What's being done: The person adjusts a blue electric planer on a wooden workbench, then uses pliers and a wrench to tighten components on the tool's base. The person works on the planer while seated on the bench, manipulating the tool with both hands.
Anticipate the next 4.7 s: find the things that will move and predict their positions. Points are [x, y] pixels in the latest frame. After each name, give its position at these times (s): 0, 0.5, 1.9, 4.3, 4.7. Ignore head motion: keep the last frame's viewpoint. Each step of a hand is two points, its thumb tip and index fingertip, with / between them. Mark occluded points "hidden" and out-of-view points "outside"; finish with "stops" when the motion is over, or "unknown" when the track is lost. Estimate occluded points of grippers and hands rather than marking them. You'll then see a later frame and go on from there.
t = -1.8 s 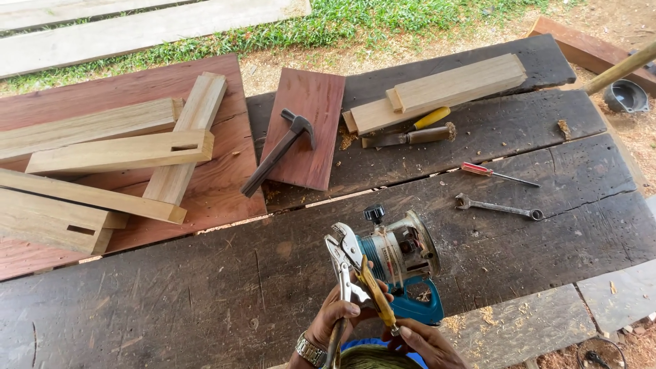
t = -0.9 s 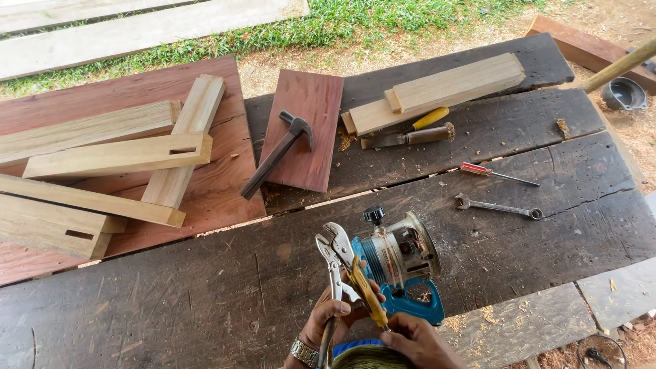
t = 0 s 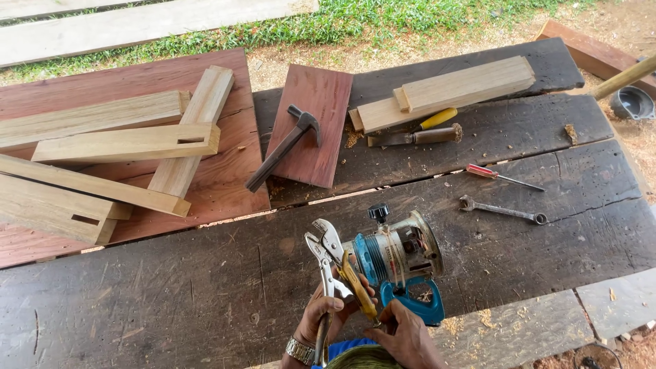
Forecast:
locking pliers with yellow handle: [336, 275] [334, 279] [304, 269] hidden hidden
blue and silver electric router (planer): [397, 258] [397, 258] [391, 258] [488, 311] [470, 314]
left hand: [338, 301]/[353, 260] [338, 307]/[351, 264] [316, 286]/[319, 256] unknown
right hand: [369, 330]/[380, 328] [377, 328]/[388, 325] [432, 218]/[443, 231] [491, 326]/[498, 326] [471, 336]/[474, 336]

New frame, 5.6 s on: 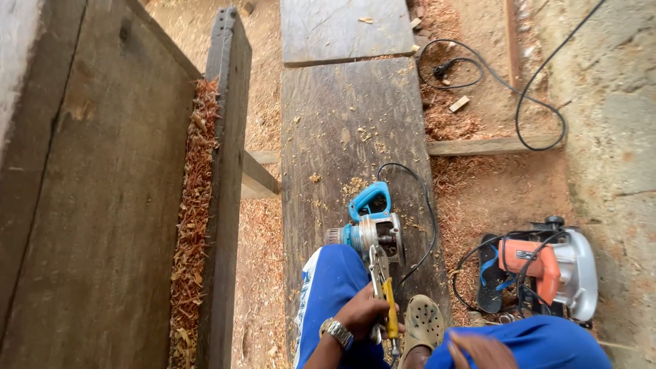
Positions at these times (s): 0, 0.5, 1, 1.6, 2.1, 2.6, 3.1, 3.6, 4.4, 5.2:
locking pliers with yellow handle: [382, 292] [397, 284] [397, 279] [394, 261] [389, 254] [387, 244] [388, 238] [378, 249] [379, 247] [371, 255]
left hand: [392, 308]/[391, 294] [380, 300]/[403, 279] [393, 259]/[400, 275] [392, 219]/[397, 255] [388, 213]/[391, 256] [384, 196]/[382, 247] [385, 199]/[390, 246] [375, 203]/[377, 241] [374, 201]/[378, 247] [382, 240]/[374, 256]

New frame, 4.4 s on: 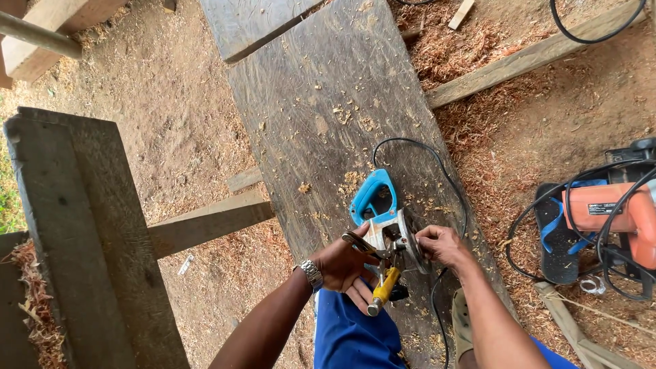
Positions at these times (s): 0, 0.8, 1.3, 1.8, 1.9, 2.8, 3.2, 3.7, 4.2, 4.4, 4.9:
locking pliers with yellow handle: [384, 275] [375, 291] [390, 296] [371, 286] [375, 270] [393, 292] [392, 290] [391, 272] [393, 278] [393, 280] [390, 288]
left hand: [362, 222]/[387, 267] [380, 278]/[384, 282] [368, 262]/[399, 288] [380, 298]/[381, 283] [393, 313]/[371, 262] [390, 308]/[379, 282] [392, 303]/[377, 288] [387, 281]/[374, 270] [394, 297]/[384, 281] [405, 301]/[396, 292] [397, 280]/[416, 302]
right hand: [418, 238]/[416, 240] [416, 239]/[413, 241] [418, 238]/[414, 241] [419, 238]/[415, 239] [421, 239]/[418, 239] [397, 300]/[389, 302] [403, 300]/[392, 299] [402, 294]/[389, 293] [409, 299]/[403, 286] [412, 301]/[409, 296] [413, 298]/[414, 301]

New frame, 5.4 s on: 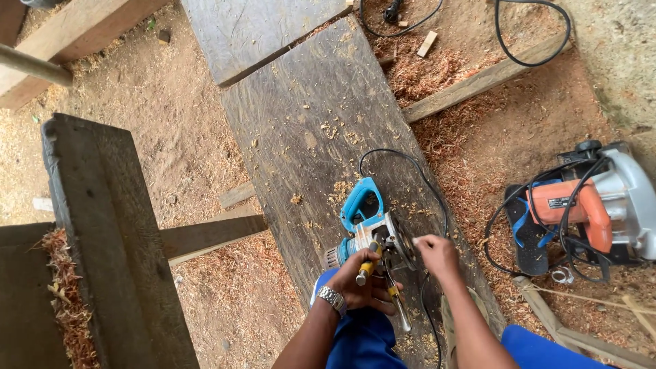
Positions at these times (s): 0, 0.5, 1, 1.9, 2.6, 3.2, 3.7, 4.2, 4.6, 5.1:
locking pliers with yellow handle: [375, 264] [376, 267] [378, 272] [383, 275] [388, 276] [384, 281] stops
left hand: [376, 255]/[389, 270] [377, 256]/[391, 271] [381, 264]/[389, 277] [388, 270]/[399, 282] [392, 270]/[398, 275] stops
right hand: [421, 241]/[421, 242] [405, 237]/[405, 241] [405, 238]/[404, 241] [403, 236]/[404, 239] [413, 309]/[415, 333] [376, 301]/[387, 318] [375, 306]/[389, 315] [375, 311]/[389, 315] [377, 311]/[392, 313] [377, 318]/[392, 318]

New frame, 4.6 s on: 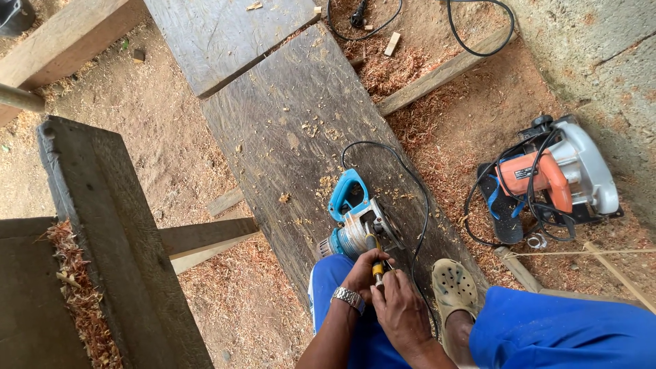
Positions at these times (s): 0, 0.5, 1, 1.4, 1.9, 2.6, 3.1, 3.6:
right hand: [373, 288]/[387, 288] [373, 293]/[388, 291] [375, 290]/[389, 291] [416, 278]/[417, 298] [399, 305]/[408, 315] [383, 289]/[387, 311] [383, 286]/[391, 309] [412, 276]/[412, 294]

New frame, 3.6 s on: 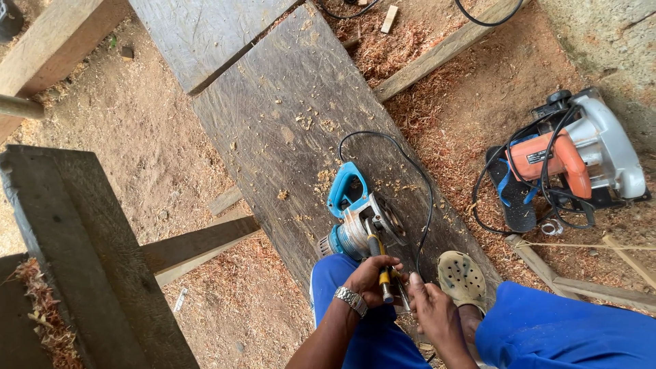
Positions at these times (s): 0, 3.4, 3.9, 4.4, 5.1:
locking pliers with yellow handle: [383, 266] hidden hidden [386, 251] [420, 264]

